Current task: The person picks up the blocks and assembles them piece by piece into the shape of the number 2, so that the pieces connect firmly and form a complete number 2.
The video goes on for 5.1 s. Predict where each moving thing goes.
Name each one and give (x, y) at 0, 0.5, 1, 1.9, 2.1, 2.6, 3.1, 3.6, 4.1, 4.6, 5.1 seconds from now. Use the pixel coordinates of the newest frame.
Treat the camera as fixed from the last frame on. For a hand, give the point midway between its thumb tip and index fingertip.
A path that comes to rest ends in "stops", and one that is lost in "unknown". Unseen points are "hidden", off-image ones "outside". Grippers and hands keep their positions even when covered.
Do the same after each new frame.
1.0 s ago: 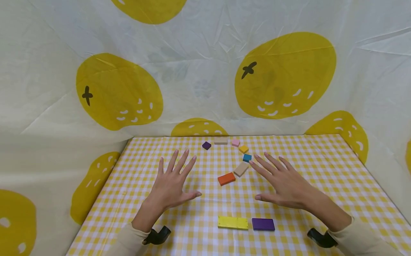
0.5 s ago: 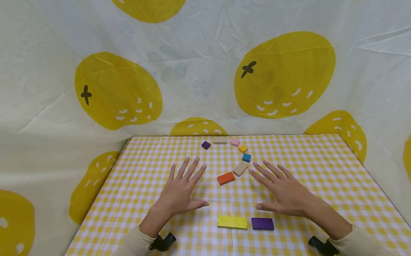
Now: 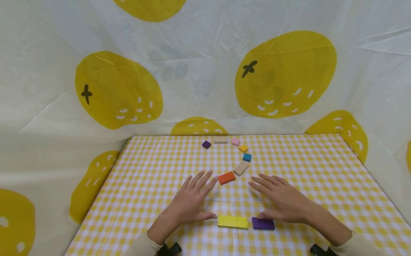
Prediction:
long yellow block: (232, 222) (232, 222) (232, 222) (233, 221) (233, 221) (234, 218) (235, 213) (236, 209) (237, 206) (237, 202) (237, 198)
purple rectangular block: (263, 224) (263, 224) (263, 223) (261, 222) (260, 222) (259, 218) (259, 214) (259, 208) (259, 205) (259, 201) (258, 197)
left hand: (221, 199) (228, 209) (232, 216) (234, 224) (234, 224) (236, 220) (236, 216) (238, 211) (239, 207) (239, 203) (239, 200)
right hand: (259, 200) (259, 212) (262, 223) (262, 226) (262, 225) (260, 222) (256, 217) (255, 212) (254, 209) (254, 205) (253, 202)

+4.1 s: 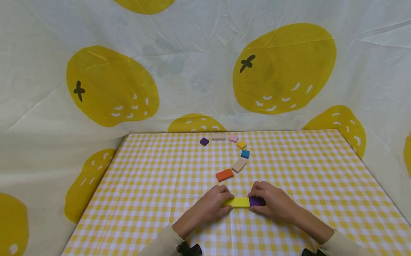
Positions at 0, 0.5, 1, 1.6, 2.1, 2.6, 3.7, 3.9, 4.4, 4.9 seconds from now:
long yellow block: (236, 203) (236, 199) (236, 195) (235, 192) stops
purple rectangular block: (258, 202) (258, 197) (257, 194) (257, 191) stops
left hand: (238, 204) (238, 200) (237, 197) (237, 193) stops
right hand: (253, 205) (252, 201) (252, 198) (251, 194) stops

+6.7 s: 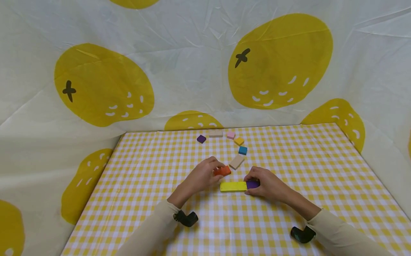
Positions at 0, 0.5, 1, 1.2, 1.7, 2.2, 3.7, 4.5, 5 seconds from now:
orange rectangular block: (222, 171) (223, 171) (226, 170) (228, 170) (230, 172) stops
left hand: (228, 173) (229, 171) (232, 172) (233, 172) (236, 173) (238, 173) (240, 174) (247, 180) (254, 187)
right hand: (249, 189) (249, 189) (248, 189) (248, 189) (249, 189) (249, 188) (249, 188) (251, 188) (257, 188)

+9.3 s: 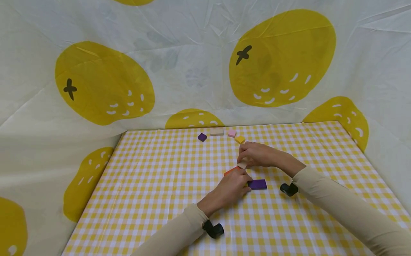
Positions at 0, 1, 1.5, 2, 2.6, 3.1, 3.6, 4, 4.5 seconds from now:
right hand: (247, 167) (247, 167) (248, 160) (249, 155) (248, 153) (248, 151) (248, 152) (249, 153) (251, 154)

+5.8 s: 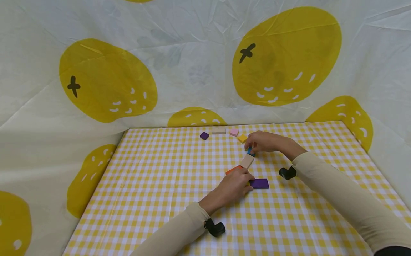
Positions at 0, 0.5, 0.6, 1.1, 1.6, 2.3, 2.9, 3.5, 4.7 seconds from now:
small yellow square block: (242, 139) (242, 139) (242, 139) (242, 139) (243, 138) (248, 141) (251, 144) stops
right hand: (253, 153) (252, 143) (252, 141) (249, 138) (246, 137) (250, 140) (253, 143) stops

